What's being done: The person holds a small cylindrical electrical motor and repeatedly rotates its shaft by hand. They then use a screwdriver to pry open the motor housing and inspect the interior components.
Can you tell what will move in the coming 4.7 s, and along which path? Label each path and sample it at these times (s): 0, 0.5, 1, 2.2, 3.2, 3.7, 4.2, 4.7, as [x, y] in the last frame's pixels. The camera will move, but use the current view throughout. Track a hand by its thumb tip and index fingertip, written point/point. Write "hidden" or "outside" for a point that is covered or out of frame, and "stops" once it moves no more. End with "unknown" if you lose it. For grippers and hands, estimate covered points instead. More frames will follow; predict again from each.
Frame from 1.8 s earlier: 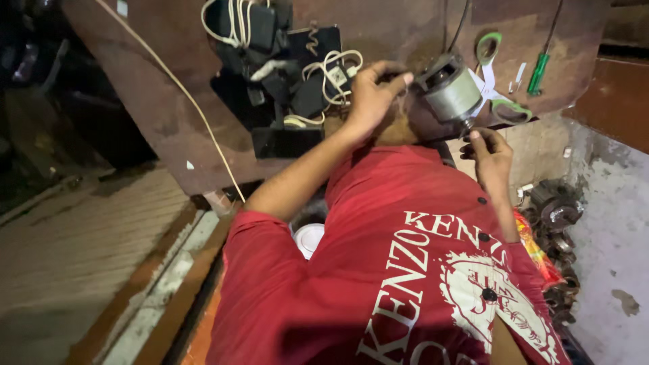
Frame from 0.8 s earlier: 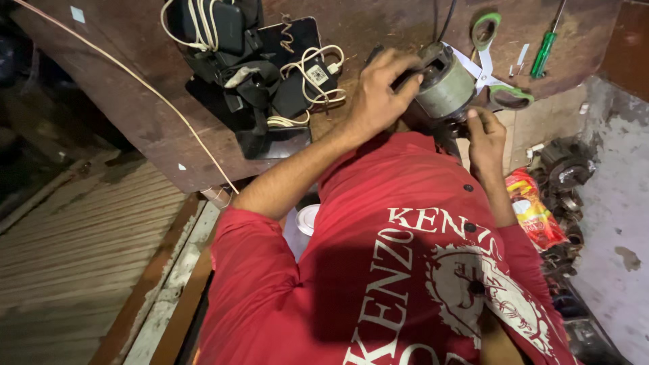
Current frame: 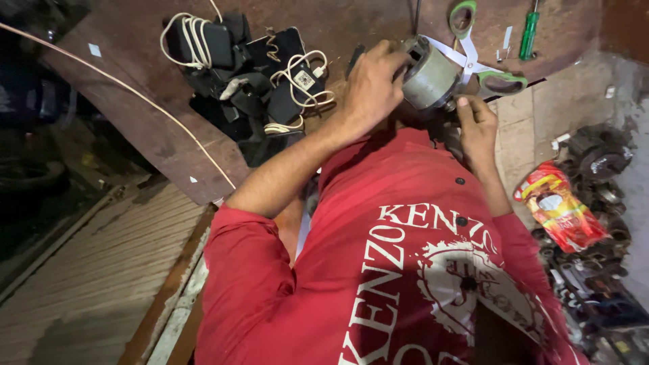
left hand: [402, 71]/[409, 59] [406, 79]/[417, 53] [406, 79]/[417, 53] [406, 82]/[418, 52] [369, 73]/[369, 58] [407, 145]/[400, 104] [404, 138]/[403, 126] [395, 95]/[394, 85]
right hand: [462, 100]/[453, 99] [466, 100]/[444, 112] [464, 102]/[464, 96] [454, 116]/[460, 110] [493, 118]/[482, 121] [418, 123]/[421, 115] [424, 122]/[429, 110] [473, 101]/[478, 85]

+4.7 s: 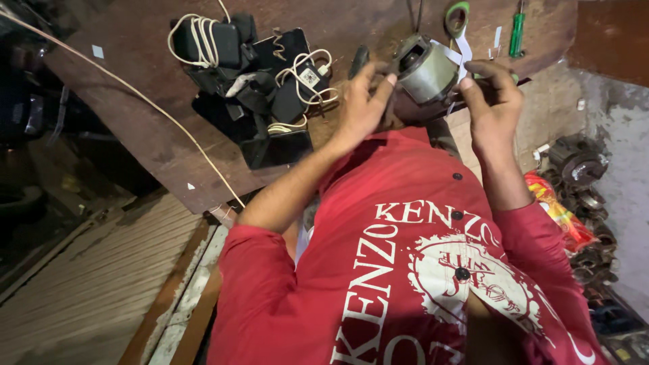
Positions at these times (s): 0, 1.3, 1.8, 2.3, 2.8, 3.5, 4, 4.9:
left hand: [393, 79]/[392, 72] [410, 69]/[419, 53] [407, 74]/[419, 55] [410, 67]/[420, 53] [410, 73]/[418, 51] [412, 71]/[419, 51] [410, 72]/[416, 53] [410, 71]/[420, 50]
right hand: [465, 82]/[469, 68] [448, 112]/[454, 98] [457, 99]/[446, 98] [459, 95]/[438, 113] [451, 103]/[449, 91] [460, 98]/[447, 95] [451, 99]/[447, 92] [458, 93]/[456, 97]

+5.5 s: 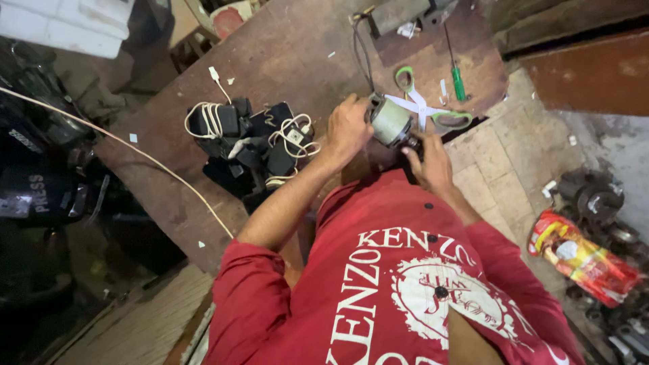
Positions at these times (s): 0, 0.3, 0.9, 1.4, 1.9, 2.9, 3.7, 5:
right hand: [408, 153]/[418, 141] [418, 142]/[417, 137] [419, 137]/[418, 142] [420, 135]/[410, 133] [406, 149]/[418, 137] [416, 141]/[414, 142] [410, 148]/[409, 141] [413, 136]/[410, 132]

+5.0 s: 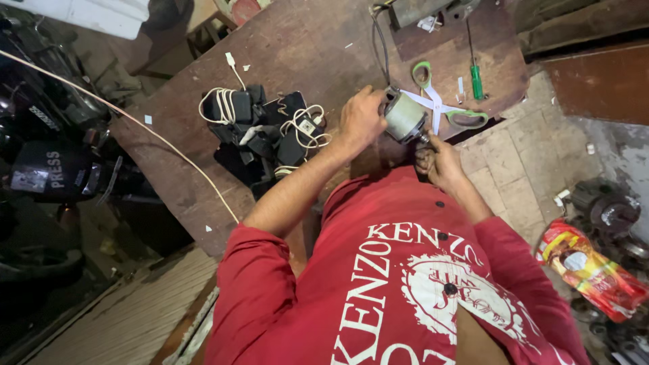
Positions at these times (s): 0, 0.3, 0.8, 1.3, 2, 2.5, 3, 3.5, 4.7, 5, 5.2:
right hand: [429, 131]/[426, 127] [419, 144]/[429, 133] [420, 137]/[427, 129] [432, 126]/[415, 139] [424, 137]/[422, 132] [436, 127]/[419, 146] [422, 138]/[417, 139] [422, 139]/[424, 130] [432, 133]/[422, 141] [422, 142]/[430, 134] [432, 130]/[417, 145]

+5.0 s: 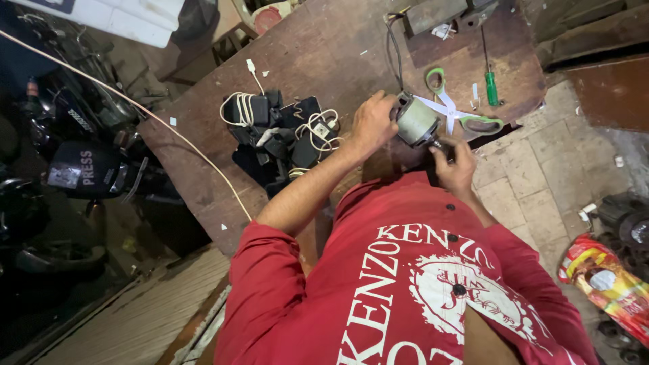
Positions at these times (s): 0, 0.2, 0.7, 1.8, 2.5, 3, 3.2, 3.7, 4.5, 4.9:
dark strip of sandpaper: hidden hidden hidden hidden hidden [358, 132] [358, 136] [353, 127] [372, 129] [391, 127]
left hand: [391, 119]/[394, 104] [393, 119]/[397, 102] [391, 119]/[394, 105] [392, 120]/[396, 103] [390, 121]/[394, 104] [358, 121]/[362, 114] [353, 123]/[362, 121] [358, 122]/[364, 120] [365, 119]/[365, 107] [371, 130]/[367, 111]
right hand: [436, 148]/[445, 141] [447, 137]/[431, 152] [433, 148]/[442, 137] [432, 151]/[441, 138] [443, 137]/[427, 151] [460, 148]/[455, 151] [457, 140]/[454, 146] [454, 137]/[453, 142] [431, 139]/[435, 137] [409, 139]/[415, 129]

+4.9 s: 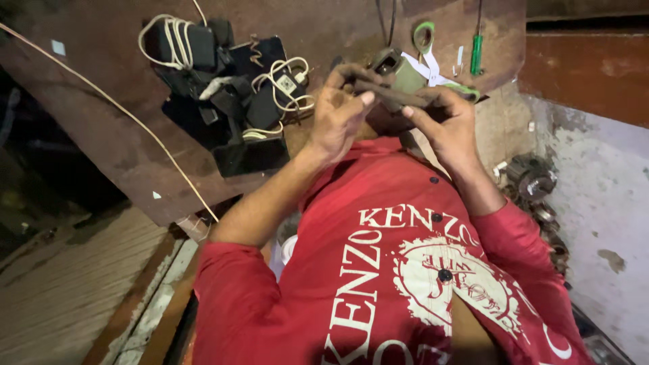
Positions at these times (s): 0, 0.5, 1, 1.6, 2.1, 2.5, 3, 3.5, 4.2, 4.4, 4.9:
small grey cylindrical electric motor: [400, 73] [400, 73] [400, 73] [400, 73] [405, 89] [411, 86] [404, 90] [407, 88] stops
dark strip of sandpaper: [390, 95] [412, 109] [413, 105] [359, 82] [388, 67] hidden hidden hidden hidden hidden hidden
left hand: [371, 99]/[367, 73] [404, 121]/[406, 102] [399, 113]/[399, 97] [372, 79]/[369, 74] [385, 74]/[383, 61] [387, 74]/[392, 61] [383, 74]/[378, 62] [391, 67]/[381, 54] [390, 66]/[381, 52] [392, 66]/[384, 54] [381, 67]/[377, 61]
right hand: [407, 111]/[414, 99] [415, 120]/[411, 112] [427, 104]/[425, 97] [475, 98]/[471, 96] [460, 107]/[457, 106] [449, 112]/[446, 111] [425, 125]/[432, 109] [432, 108]/[419, 120] [419, 122]/[429, 116] [423, 111]/[416, 119] [420, 119]/[413, 131]

